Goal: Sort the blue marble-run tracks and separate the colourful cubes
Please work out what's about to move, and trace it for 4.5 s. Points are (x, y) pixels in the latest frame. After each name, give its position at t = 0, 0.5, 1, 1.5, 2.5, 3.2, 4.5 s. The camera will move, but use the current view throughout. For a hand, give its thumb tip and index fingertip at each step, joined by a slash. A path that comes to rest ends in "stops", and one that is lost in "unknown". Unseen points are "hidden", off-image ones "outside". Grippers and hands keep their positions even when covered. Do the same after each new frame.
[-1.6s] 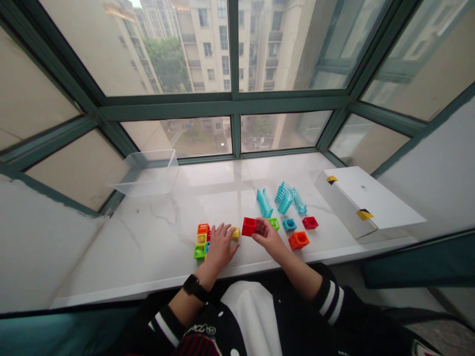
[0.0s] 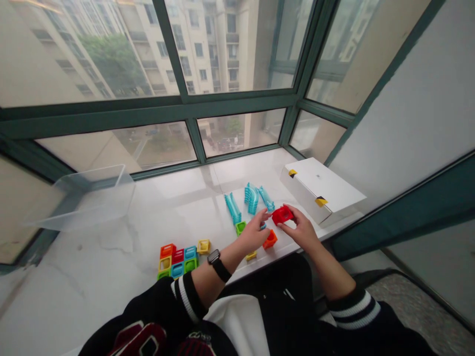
left hand: (268, 231)/(269, 209) (274, 208)/(273, 210) (273, 203)/(276, 211) (274, 199)/(276, 206) (159, 267)/(158, 260) (184, 264)/(182, 252) (190, 252)/(187, 243)
right hand: (279, 223)/(283, 205) (279, 219)/(281, 206) (279, 221)/(280, 208) (277, 222)/(279, 209) (277, 220)/(287, 203) (208, 259)/(202, 243) (217, 247)/(218, 230)

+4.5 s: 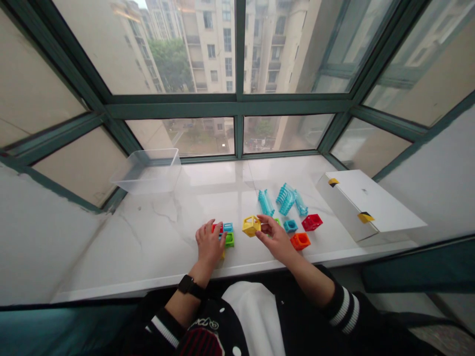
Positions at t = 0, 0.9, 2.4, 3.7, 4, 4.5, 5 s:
yellow cube: (252, 226) (260, 229) (283, 244) stops
left hand: (226, 232)/(224, 223) (255, 238)/(252, 224) (276, 254)/(273, 244) (224, 226)/(222, 227) (199, 230)/(197, 229) (215, 232)/(216, 225) (228, 237)/(228, 225)
right hand: (256, 231)/(258, 218) (261, 236)/(259, 218) (285, 249)/(282, 239) (286, 250)/(278, 235) (287, 249)/(277, 237) (279, 242)/(274, 232) (248, 247)/(242, 236)

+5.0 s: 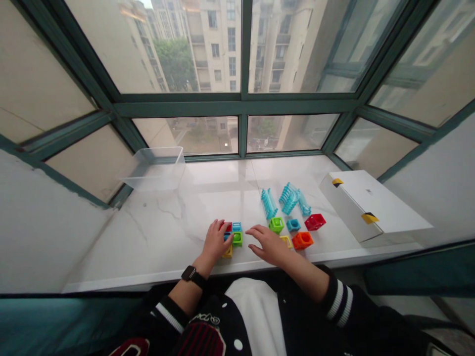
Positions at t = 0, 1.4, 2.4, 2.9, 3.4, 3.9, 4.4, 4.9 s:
green cube: (237, 238) (252, 223) (249, 228) (260, 225) (292, 214) (292, 216) (280, 219) (278, 220)
left hand: (231, 234)/(231, 223) (244, 234)/(239, 217) (251, 235)/(245, 225) (258, 236)/(255, 223) (268, 230)/(265, 217) (274, 233)/(271, 219) (273, 232)/(273, 223) (273, 232)/(273, 223)
right hand: (251, 245)/(245, 233) (256, 230)/(258, 227) (256, 234)/(255, 226) (263, 234)/(262, 218) (292, 224)/(295, 212) (294, 224)/(294, 211) (283, 225)/(282, 212) (283, 226)/(280, 214)

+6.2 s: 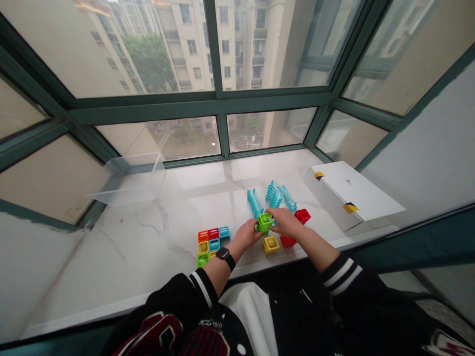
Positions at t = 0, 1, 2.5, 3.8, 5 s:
blue cube: (224, 232) (224, 232) (226, 237) (232, 237) (244, 240)
left hand: (262, 235)/(260, 224) (204, 230)/(206, 226) (222, 252)/(223, 239) (232, 246)/(226, 229) (243, 251)/(237, 236)
right hand: (270, 227)/(266, 215) (270, 227)/(265, 213) (233, 239)/(228, 231) (240, 246)/(233, 231) (247, 247)/(243, 226)

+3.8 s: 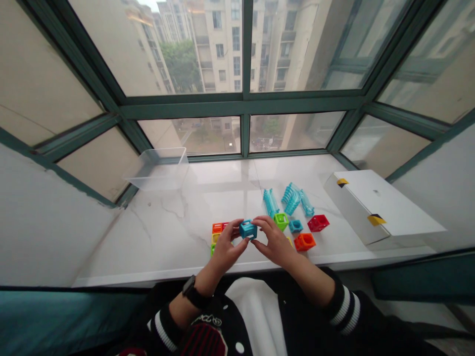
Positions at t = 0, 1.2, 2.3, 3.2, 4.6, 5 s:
blue cube: (248, 229) (260, 234) (307, 215) (300, 218) (299, 219) (297, 221)
left hand: (248, 238)/(243, 222) (258, 245)/(254, 229) (300, 226)/(300, 213) (275, 211)/(279, 202) (218, 227)/(218, 223) (219, 228)/(219, 224)
right hand: (255, 239)/(250, 224) (262, 241)/(260, 220) (308, 223)/(301, 211) (302, 225)/(296, 216) (305, 229)/(298, 217) (305, 229)/(297, 218)

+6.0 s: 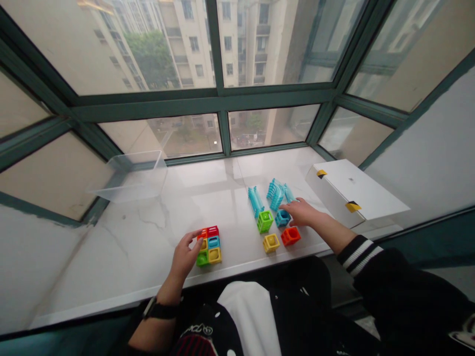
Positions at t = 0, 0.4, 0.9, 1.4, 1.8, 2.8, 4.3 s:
yellow cube: (215, 255) (215, 255) (215, 255) (223, 261) (223, 262) (222, 244) (228, 252)
left hand: (202, 238)/(202, 233) (207, 246)/(205, 236) (217, 248)/(220, 239) (219, 249)/(225, 244) (218, 250)/(225, 245) (215, 243)/(216, 233) (235, 247)/(232, 229)
right hand: (292, 225)/(279, 209) (284, 212)/(278, 202) (234, 267)/(229, 259) (237, 263)/(234, 261) (237, 259)/(236, 260) (234, 246)/(236, 227) (244, 247)/(241, 226)

